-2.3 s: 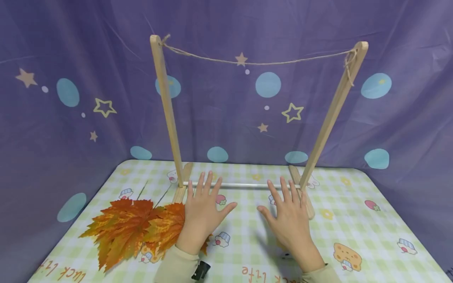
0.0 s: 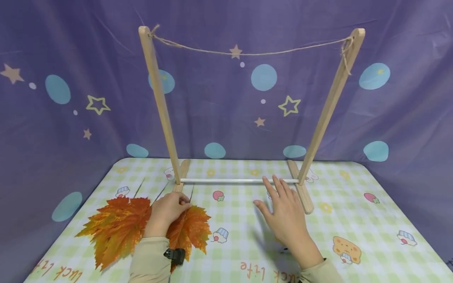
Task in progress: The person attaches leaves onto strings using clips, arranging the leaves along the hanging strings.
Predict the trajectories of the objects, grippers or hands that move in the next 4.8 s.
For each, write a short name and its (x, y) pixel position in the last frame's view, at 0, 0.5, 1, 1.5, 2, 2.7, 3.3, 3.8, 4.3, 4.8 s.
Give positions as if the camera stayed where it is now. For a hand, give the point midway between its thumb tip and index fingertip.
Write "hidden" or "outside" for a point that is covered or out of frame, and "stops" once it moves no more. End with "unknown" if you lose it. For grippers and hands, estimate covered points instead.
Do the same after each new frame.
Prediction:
orange maple leaf: (185, 228) (185, 228) (186, 227) (184, 225) (185, 222) (184, 216) (183, 213) (182, 214) (184, 213) (186, 211)
left hand: (185, 204) (186, 206) (186, 203) (187, 195) (188, 188) (186, 181) (186, 181) (187, 181) (188, 181) (189, 178)
right hand: (254, 190) (253, 190) (254, 191) (257, 190) (260, 191) (270, 205) (275, 221) (281, 235) (283, 250) (284, 254)

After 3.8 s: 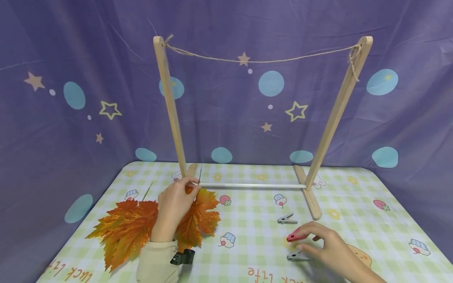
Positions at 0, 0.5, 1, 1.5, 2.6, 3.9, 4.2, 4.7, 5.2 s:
orange maple leaf: (196, 215) (197, 215) (200, 212) (200, 199) (201, 169) (190, 141) (191, 138) (195, 134) (195, 130)
gray clothespin: (297, 256) (296, 256) (297, 256) (296, 257) (294, 240) (288, 213) (278, 193) (255, 158) (245, 138)
left hand: (195, 185) (196, 185) (197, 182) (197, 171) (198, 143) (186, 111) (186, 111) (188, 105) (187, 97)
right hand: (289, 241) (291, 256) (292, 260) (291, 258) (287, 241) (282, 211) (273, 193) (250, 158) (241, 135)

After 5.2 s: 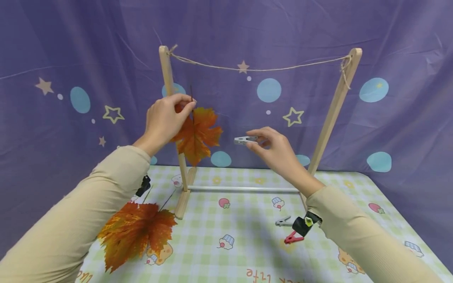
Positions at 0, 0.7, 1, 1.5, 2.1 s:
gray clothespin: (244, 141) (233, 112) (227, 97) (218, 77) (209, 63)
right hand: (241, 139) (230, 112) (224, 98) (215, 76) (207, 60)

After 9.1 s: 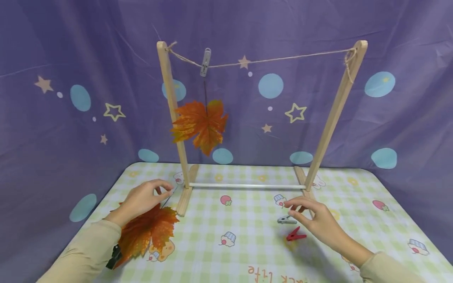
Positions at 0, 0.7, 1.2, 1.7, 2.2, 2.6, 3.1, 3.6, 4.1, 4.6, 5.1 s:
orange maple leaf: (151, 228) (151, 228) (151, 228) (153, 227) (153, 227) (153, 227) (153, 228) (153, 226) (159, 224) (168, 219) (184, 214)
left hand: (169, 191) (167, 194) (168, 194) (168, 196) (167, 197) (168, 198) (168, 196) (170, 191) (176, 183) (185, 178) (202, 176)
right hand: (282, 209) (286, 222) (287, 229) (290, 231) (289, 233) stops

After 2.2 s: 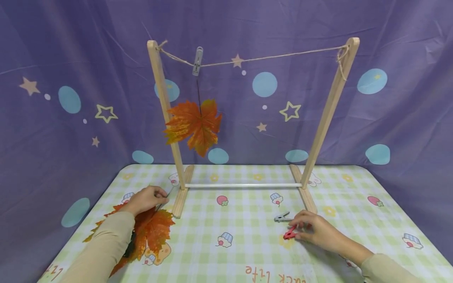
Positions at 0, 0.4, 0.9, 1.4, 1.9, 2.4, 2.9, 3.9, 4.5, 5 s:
orange maple leaf: (149, 230) (148, 230) (148, 231) (148, 229) (154, 227) (163, 221) (179, 216) (209, 195) (220, 176) (223, 159)
left hand: (163, 199) (164, 200) (164, 198) (165, 193) (171, 184) (180, 179) (197, 176) (222, 158) (231, 141) (233, 122)

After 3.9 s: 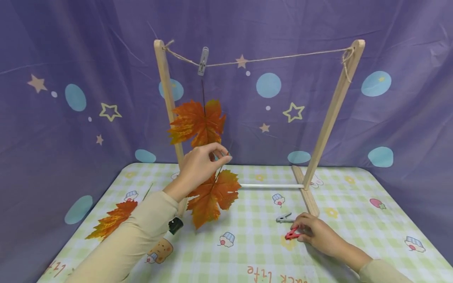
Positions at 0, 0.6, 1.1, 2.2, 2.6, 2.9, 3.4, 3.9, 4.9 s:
orange maple leaf: (213, 194) (224, 175) (227, 159) (230, 140) (229, 139) (229, 139) (230, 138) (229, 136) (226, 133)
red clothespin: (293, 234) (293, 234) (294, 234) (293, 219) (292, 204) (290, 193) (284, 175) (274, 158) (261, 127)
left hand: (225, 157) (234, 141) (237, 122) (236, 100) (233, 98) (231, 97) (230, 96) (229, 95) (227, 93)
right hand: (288, 235) (288, 234) (288, 234) (288, 220) (287, 204) (286, 192) (281, 177) (271, 157) (259, 124)

